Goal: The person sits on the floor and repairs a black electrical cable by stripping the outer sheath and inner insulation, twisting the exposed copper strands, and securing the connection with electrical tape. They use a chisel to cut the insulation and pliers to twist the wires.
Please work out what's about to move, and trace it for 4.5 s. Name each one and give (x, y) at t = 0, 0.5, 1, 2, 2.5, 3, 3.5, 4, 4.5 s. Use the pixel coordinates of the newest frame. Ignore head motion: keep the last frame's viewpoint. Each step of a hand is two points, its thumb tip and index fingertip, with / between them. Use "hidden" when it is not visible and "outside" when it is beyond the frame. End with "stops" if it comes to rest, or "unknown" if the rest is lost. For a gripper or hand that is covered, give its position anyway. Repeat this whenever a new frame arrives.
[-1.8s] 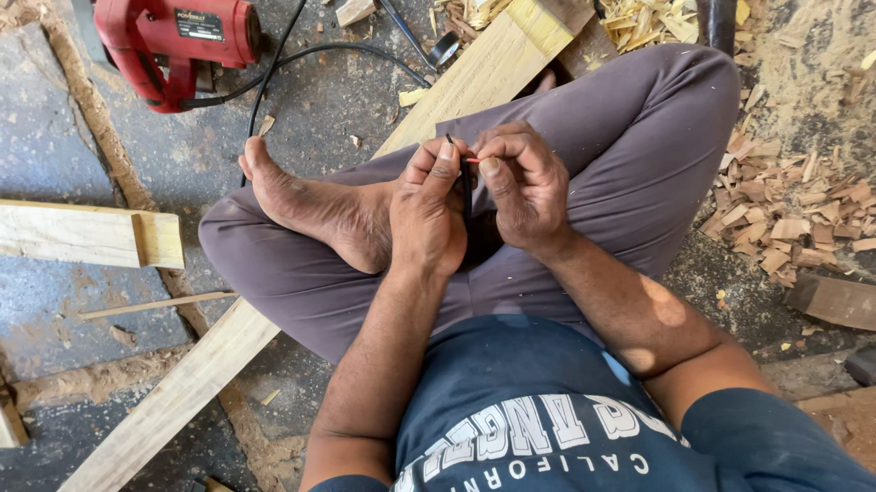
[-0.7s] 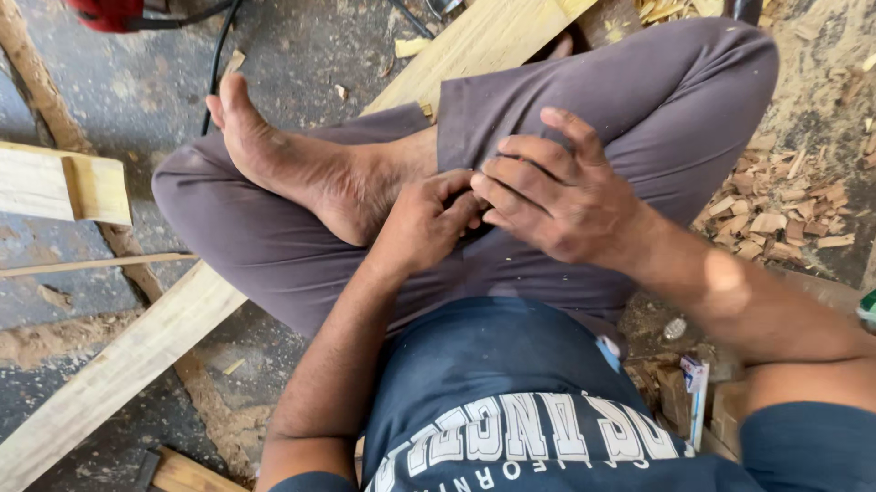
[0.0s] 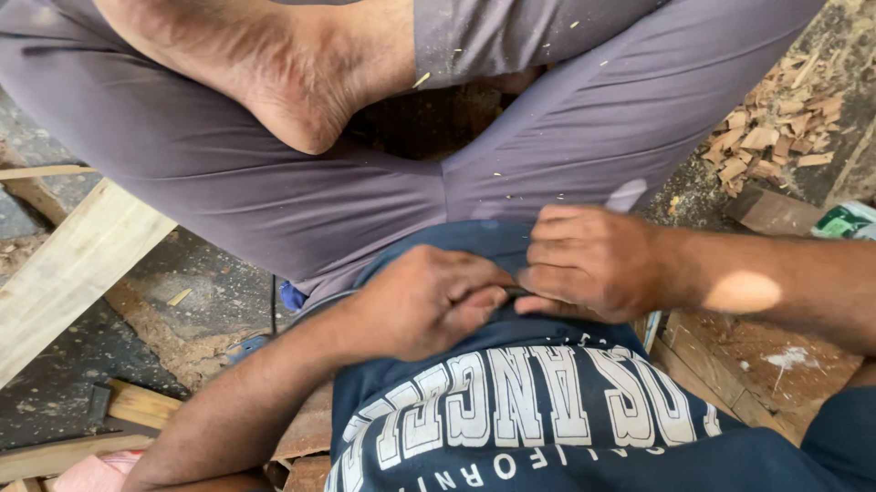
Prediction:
black electrical cable: (515, 291) (522, 255) (507, 301) (496, 293) (491, 281) (468, 201) (462, 242) (323, 268) (284, 289)
left hand: (500, 300)/(507, 286) (503, 266)/(505, 264) (502, 320)/(486, 321) (485, 299)/(482, 309) (476, 289)/(484, 294) (456, 222)/(461, 199) (442, 256)/(453, 229) (401, 329)/(417, 322) (408, 351)/(412, 349)
right hand: (524, 306)/(540, 284) (546, 279)/(544, 234) (516, 333)/(548, 313) (514, 307)/(538, 278) (512, 308)/(516, 271) (491, 212)/(484, 172) (492, 263)/(477, 228) (554, 265)/(552, 289) (489, 404)/(486, 394)

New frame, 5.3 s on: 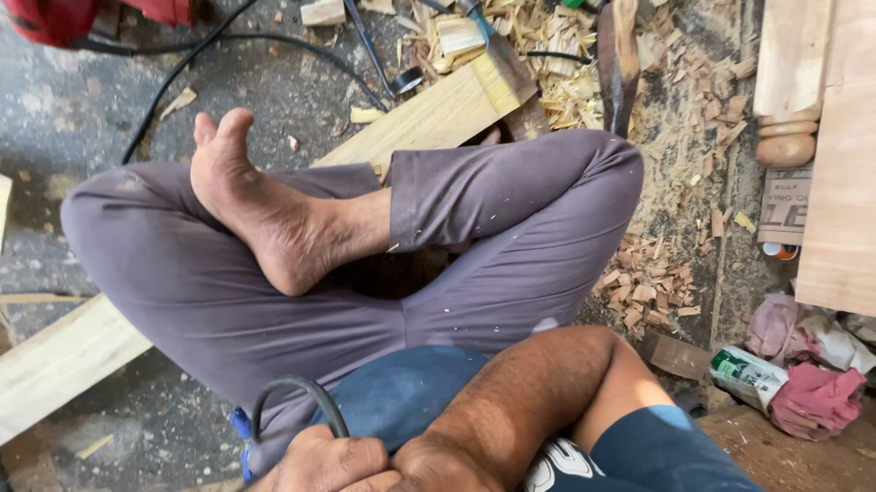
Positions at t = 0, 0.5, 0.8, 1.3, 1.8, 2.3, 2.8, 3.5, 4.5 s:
black electrical cable: (308, 388) (301, 320) (297, 286) (301, 243) (320, 229) (303, 252) (335, 265) (349, 233) hidden
left hand: (367, 464)/(352, 482) (264, 295)/(264, 284) (298, 297)/(299, 303) (316, 247)/(315, 244) (324, 235)/(323, 228) (308, 259)/(299, 241) (345, 272)/(339, 249) (344, 223)/(349, 226) (398, 146)/(394, 146)
right hand: outside (321, 186)/(302, 186) (372, 296)/(350, 278) (443, 275)/(385, 273) (434, 239)/(404, 237) (371, 204)/(363, 155) (374, 233)/(360, 231) (389, 249)/(400, 238) (437, 68)/(438, 46)

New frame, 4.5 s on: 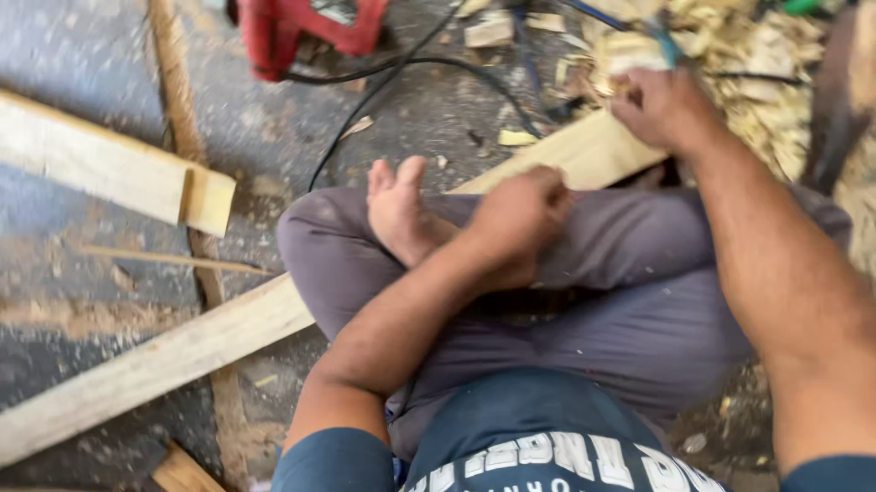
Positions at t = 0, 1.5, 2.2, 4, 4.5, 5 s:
black electrical cable: hidden (434, 215) (445, 223) (497, 219) (579, 162) (578, 162)
wide chisel with wooden handle: (665, 44) (665, 44) (665, 44) (665, 44) (683, 76) (703, 114)
black power cord of the red saw: (452, 63) (385, 86) (393, 100) (411, 100) stops
left hand: (562, 199)/(556, 196) (452, 108)/(454, 110) (477, 120)/(479, 101) (566, 153)/(568, 150) (576, 150)/(574, 151) (570, 155)/(557, 152)
right hand: (611, 104)/(617, 78) (500, 89)/(494, 83) (545, 97)/(533, 81) (628, 138)/(623, 112) unknown

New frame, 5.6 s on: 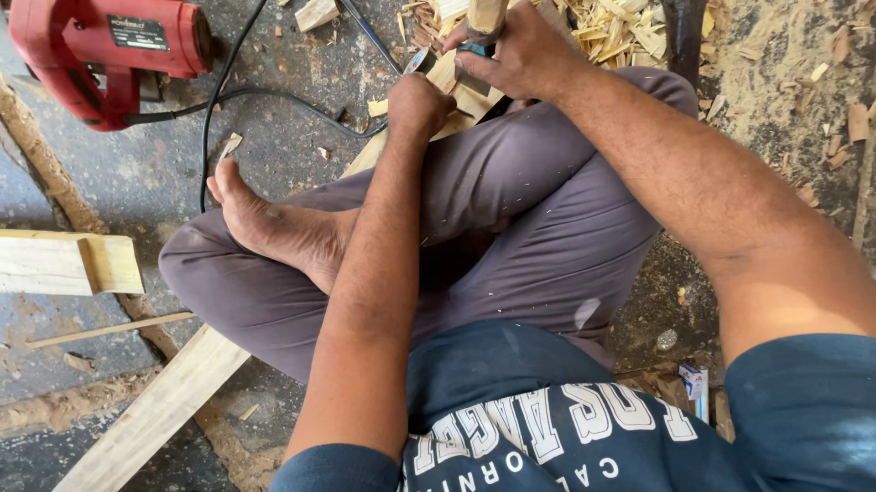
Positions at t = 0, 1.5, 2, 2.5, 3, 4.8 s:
black electrical cable: (452, 98) (450, 99) hidden hidden hidden (396, 203)
wide chisel with wooden handle: (479, 49) (481, 55) (466, 53) (450, 58) (449, 101) hidden
left hand: (447, 102)/(434, 104) (445, 91)/(427, 101) (451, 88)/(433, 100) (457, 80)/(438, 88) (445, 99)/(429, 96) (436, 100)/(439, 107)
right hand: (458, 62)/(453, 44) (460, 85)/(451, 70) (452, 86)/(463, 77) (449, 85)/(441, 70) (467, 104)/(465, 93) unknown

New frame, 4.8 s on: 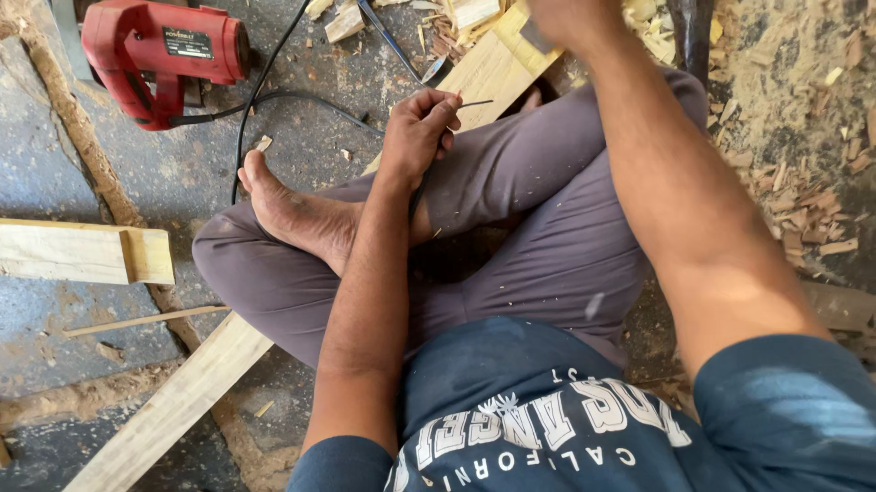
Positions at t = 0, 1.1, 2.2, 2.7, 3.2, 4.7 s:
black electrical cable: (415, 198) (403, 149) (395, 167) (365, 177) (378, 170) (372, 210)
wide chisel with wooden handle: hidden outside hidden hidden hidden (435, 198)
left hand: (454, 100)/(458, 107) (396, 86)/(406, 92) (398, 105)/(405, 102) (348, 101)/(355, 97) (369, 102)/(374, 91) (364, 107)/(369, 93)

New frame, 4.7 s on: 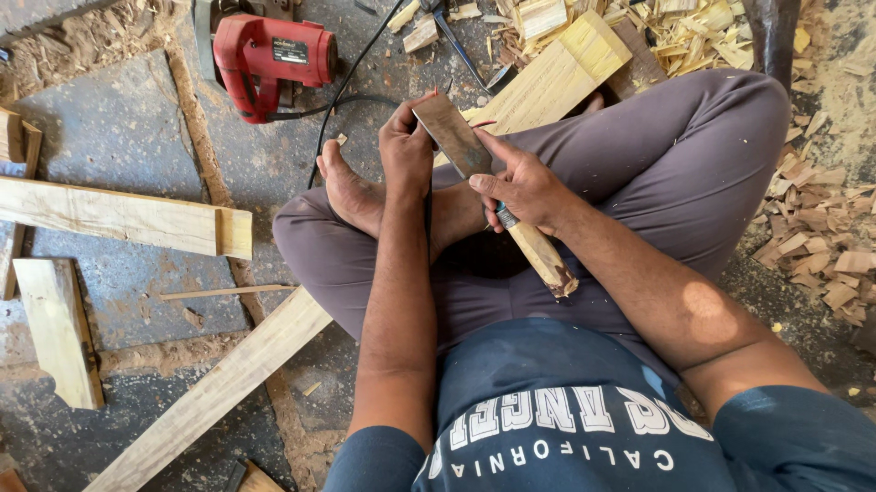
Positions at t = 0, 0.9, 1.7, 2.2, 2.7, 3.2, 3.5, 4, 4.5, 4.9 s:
black electrical cable: (428, 205) (428, 206) (425, 208) (430, 213) (429, 213) (429, 197) (417, 237) (421, 164) (419, 160) (418, 212)
wide chisel with wooden handle: (490, 191) (497, 191) (503, 192) (496, 192) (508, 185) (538, 204) (516, 226) (519, 223) (511, 220) (509, 225)
left hand: (431, 108)/(437, 96) (431, 114)/(431, 99) (430, 117)/(428, 104) (428, 116)/(427, 101) (421, 110)/(431, 105) (433, 133)/(439, 129) (440, 144)/(440, 134) (436, 154)/(438, 136) (441, 144)/(444, 135) (432, 150)/(440, 145)
right hand: (473, 181)/(474, 132) (476, 181)/(472, 134) (482, 182)/(475, 140) (478, 184)/(476, 136) (494, 176)/(485, 127) (525, 196)/(508, 151) (504, 221)/(488, 175) (502, 219)/(488, 172) (498, 216)/(487, 167) (495, 219)/(482, 171)

